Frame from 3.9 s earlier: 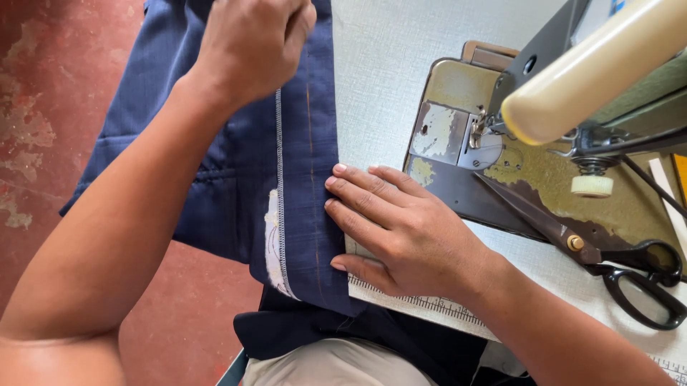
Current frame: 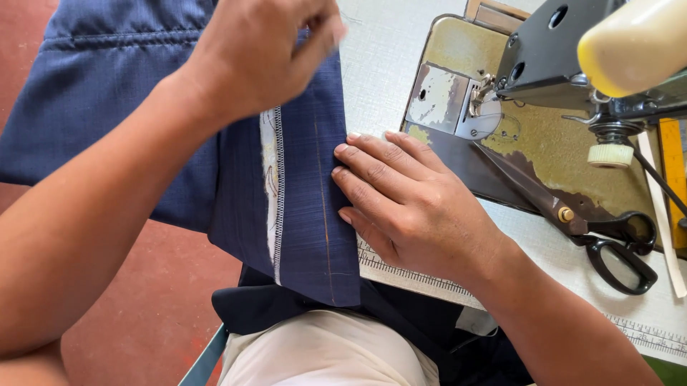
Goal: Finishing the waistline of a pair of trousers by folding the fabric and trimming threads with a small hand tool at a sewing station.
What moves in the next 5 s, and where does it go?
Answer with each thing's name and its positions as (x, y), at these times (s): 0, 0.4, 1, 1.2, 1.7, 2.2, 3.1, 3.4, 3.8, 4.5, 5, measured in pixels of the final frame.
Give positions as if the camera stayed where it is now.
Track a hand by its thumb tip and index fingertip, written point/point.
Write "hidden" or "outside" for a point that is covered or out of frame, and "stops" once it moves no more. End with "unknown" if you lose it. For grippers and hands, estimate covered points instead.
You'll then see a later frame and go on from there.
navy blue trousers: (199, 145) (203, 141) (203, 127) (185, 107) (187, 88) (166, 75) (183, 106) (202, 128) (209, 149) (188, 104) (196, 95)
left hand: (344, 55)/(330, 38) (327, 15)/(311, 34) (353, 116)/(340, 112) (351, 77)/(334, 74) (351, 70)/(326, 68) (322, 35)/(301, 45) (345, 90)/(324, 103) (353, 145)/(327, 157) (363, 180)/(333, 197) (361, 216)/(345, 229) (355, 142)/(388, 98)
right hand: (340, 206)/(336, 176) (344, 206)/(337, 174) (341, 202)/(350, 175) (341, 202)/(350, 182) (343, 202)/(348, 177) (349, 199)/(351, 178) (363, 247)/(359, 213) (355, 293)/(358, 240) (367, 285)/(366, 247) (358, 318)/(360, 267) (378, 298)/(376, 289)

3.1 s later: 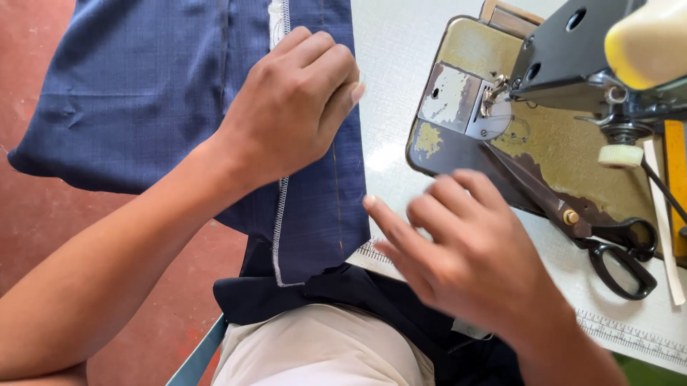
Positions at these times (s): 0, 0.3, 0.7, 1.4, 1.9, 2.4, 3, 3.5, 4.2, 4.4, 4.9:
navy blue trousers: (204, 91) (220, 114) (227, 135) (210, 88) (216, 82) (220, 99) (229, 106) (244, 163) (255, 208) (256, 213) (259, 218)
left hand: (361, 85)/(340, 96) (366, 140)/(339, 150) (374, 174)/(344, 190) (374, 207)/(357, 219) (367, 138)/(401, 96) unknown
right hand: (371, 239)/(369, 206) (361, 284)/(366, 233) (373, 277)/(374, 240) (363, 310)/(366, 260) (383, 291)/(381, 282) (389, 298)/(389, 290) (380, 309)/(358, 282) (374, 311)/(357, 299) (365, 311)/(368, 309) (363, 311)/(365, 314) (358, 307)/(361, 317)

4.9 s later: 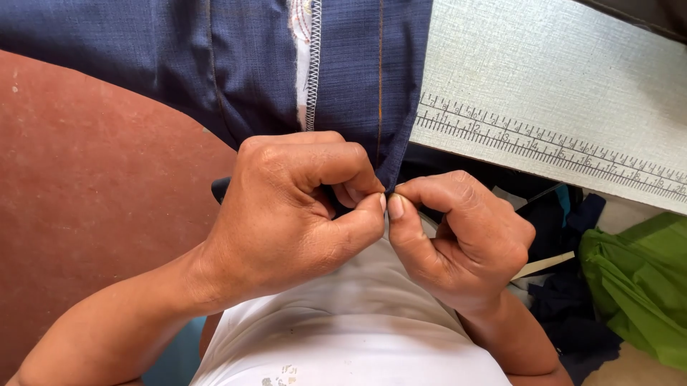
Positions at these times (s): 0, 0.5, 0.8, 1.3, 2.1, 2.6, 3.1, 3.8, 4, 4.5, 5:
navy blue trousers: (236, 64) (242, 63) (244, 61) (240, 65) (252, 61) (251, 63) (259, 72) (285, 62) (290, 60) (285, 57) (284, 53)
left hand: (374, 197)/(363, 217) (367, 198)/(363, 209) (380, 201)/(386, 214) (376, 208)/(361, 219) (399, 202)/(392, 217) (391, 207)/(386, 218) (408, 199)/(395, 212) (441, 169)/(431, 182) (443, 164)/(435, 177) (451, 187)/(477, 136) (437, 176)/(426, 155)
right hand: (399, 190)/(402, 203) (414, 194)/(420, 193) (405, 198)/(411, 198) (404, 205)/(407, 207) (408, 200)/(417, 203) (403, 203)/(411, 212) (422, 200)/(427, 199) (463, 177)/(475, 168) (455, 172)/(467, 166) (466, 173)/(468, 177) (459, 182)/(458, 179)

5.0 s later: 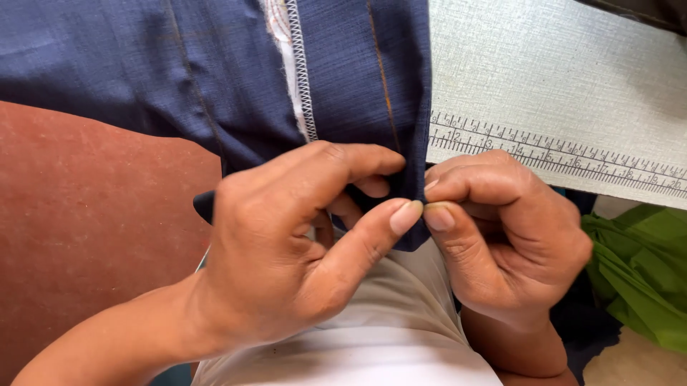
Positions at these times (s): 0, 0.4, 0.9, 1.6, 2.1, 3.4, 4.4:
navy blue trousers: (231, 75) (221, 68) (210, 64) (211, 66) (211, 56) (170, 44) (147, 50)
black-handled tailor's scissors: hidden hidden hidden hidden outside outside (509, 168)
left hand: (407, 202)/(396, 177) (395, 191)/(375, 208) (388, 192)/(377, 210) (390, 192)/(384, 205) (401, 186)/(395, 201) (345, 218)/(389, 189) (334, 197)/(368, 192)
right hand: (435, 201)/(435, 195) (429, 200)/(435, 192) (415, 205)/(420, 198) (426, 200)/(432, 196) (431, 198)/(440, 192) outside (453, 203)/(497, 153)

